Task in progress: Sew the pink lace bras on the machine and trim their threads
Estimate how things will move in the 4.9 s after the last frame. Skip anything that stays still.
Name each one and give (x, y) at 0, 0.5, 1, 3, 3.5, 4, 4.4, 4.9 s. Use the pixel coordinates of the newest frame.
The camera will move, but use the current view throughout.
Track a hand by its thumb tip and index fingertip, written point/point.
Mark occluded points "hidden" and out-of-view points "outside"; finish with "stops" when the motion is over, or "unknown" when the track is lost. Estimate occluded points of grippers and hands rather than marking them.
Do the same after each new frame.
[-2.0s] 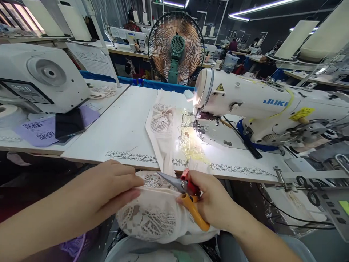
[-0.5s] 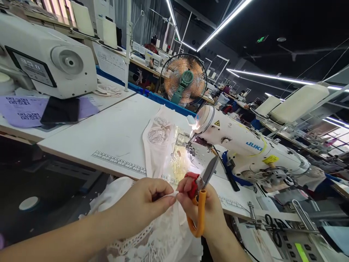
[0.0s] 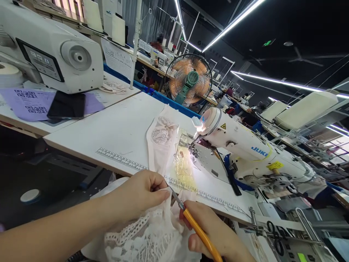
scissors with red and orange handles: (188, 215) (186, 214) (185, 211) (198, 241) (205, 228) (216, 185) stops
pale pink lace bra: (150, 231) (146, 228) (146, 230) (154, 230) (156, 214) (161, 211) (148, 215) (144, 244)
left hand: (169, 195)/(160, 203) (168, 192)/(161, 200) (166, 192)/(157, 200) (148, 174)/(141, 168) (148, 167)/(139, 164) (150, 170)/(143, 168) (135, 185)/(138, 185) (110, 212)/(105, 218)
right hand: (190, 248)/(189, 228) (175, 232)/(189, 227) (180, 237)/(187, 223) (197, 251)/(205, 254) (195, 233)/(208, 235) (217, 190)/(222, 193) (141, 247)/(156, 222) outside

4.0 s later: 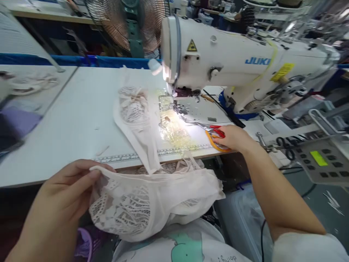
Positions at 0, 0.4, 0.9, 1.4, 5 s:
pale pink lace bra: (150, 198) (124, 222) outside outside (191, 204)
left hand: (110, 170)/(101, 171) (75, 211)/(70, 214) unknown
right hand: (214, 138)/(220, 138) (137, 244)/(143, 216) outside outside (224, 192)/(214, 188)

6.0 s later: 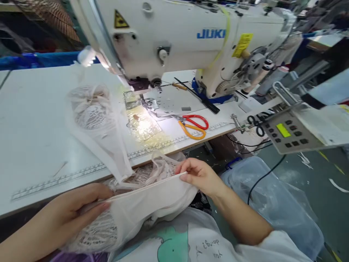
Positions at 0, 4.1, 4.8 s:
pale pink lace bra: (139, 204) (149, 196) (174, 180)
right hand: (181, 178)/(185, 176) (173, 177)/(175, 162) (186, 142)/(185, 140)

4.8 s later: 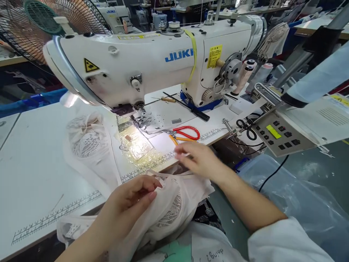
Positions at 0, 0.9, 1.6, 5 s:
scissors with red and orange handles: (177, 134) (184, 199) (183, 200) (119, 214)
pale pink lace bra: (161, 207) (141, 228) (143, 223) (60, 257)
left hand: (157, 190)/(155, 198) (142, 196)/(139, 203) (142, 193)/(140, 200) unknown
right hand: (175, 160)/(174, 158) (180, 228)/(188, 201) (173, 219)/(193, 202) (100, 238)/(103, 213)

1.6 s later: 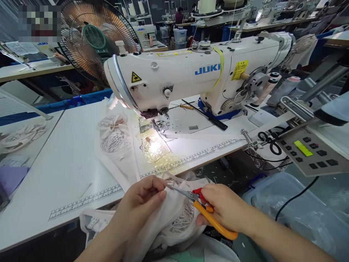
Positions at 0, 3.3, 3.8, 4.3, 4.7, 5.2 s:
scissors with red and orange handles: (201, 205) (148, 206) outside (130, 189) (95, 236) (95, 210)
pale pink lace bra: (166, 218) (95, 235) (127, 228) (115, 256) outside (122, 254)
right hand: (190, 222)/(210, 209) (129, 224)/(132, 203) outside (134, 203)/(135, 197) (108, 242)/(110, 228) (108, 225)/(114, 211)

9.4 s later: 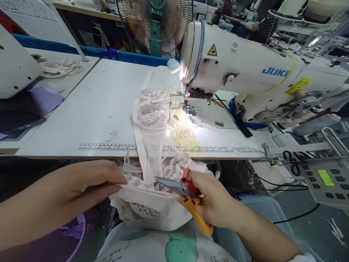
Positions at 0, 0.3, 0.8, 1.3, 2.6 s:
scissors with red and orange handles: (188, 195) (195, 194) (220, 160) (215, 156) (201, 184)
pale pink lace bra: (155, 202) (151, 198) (175, 201) (175, 199) (161, 197)
left hand: (118, 179)/(123, 186) (134, 173)/(139, 156) (182, 170)/(191, 153) (188, 167)/(184, 177) (185, 166)/(174, 169)
right hand: (182, 198)/(194, 198) (186, 204)/(194, 201) (189, 173)/(198, 165) (190, 163)/(195, 163) (201, 216)/(193, 194)

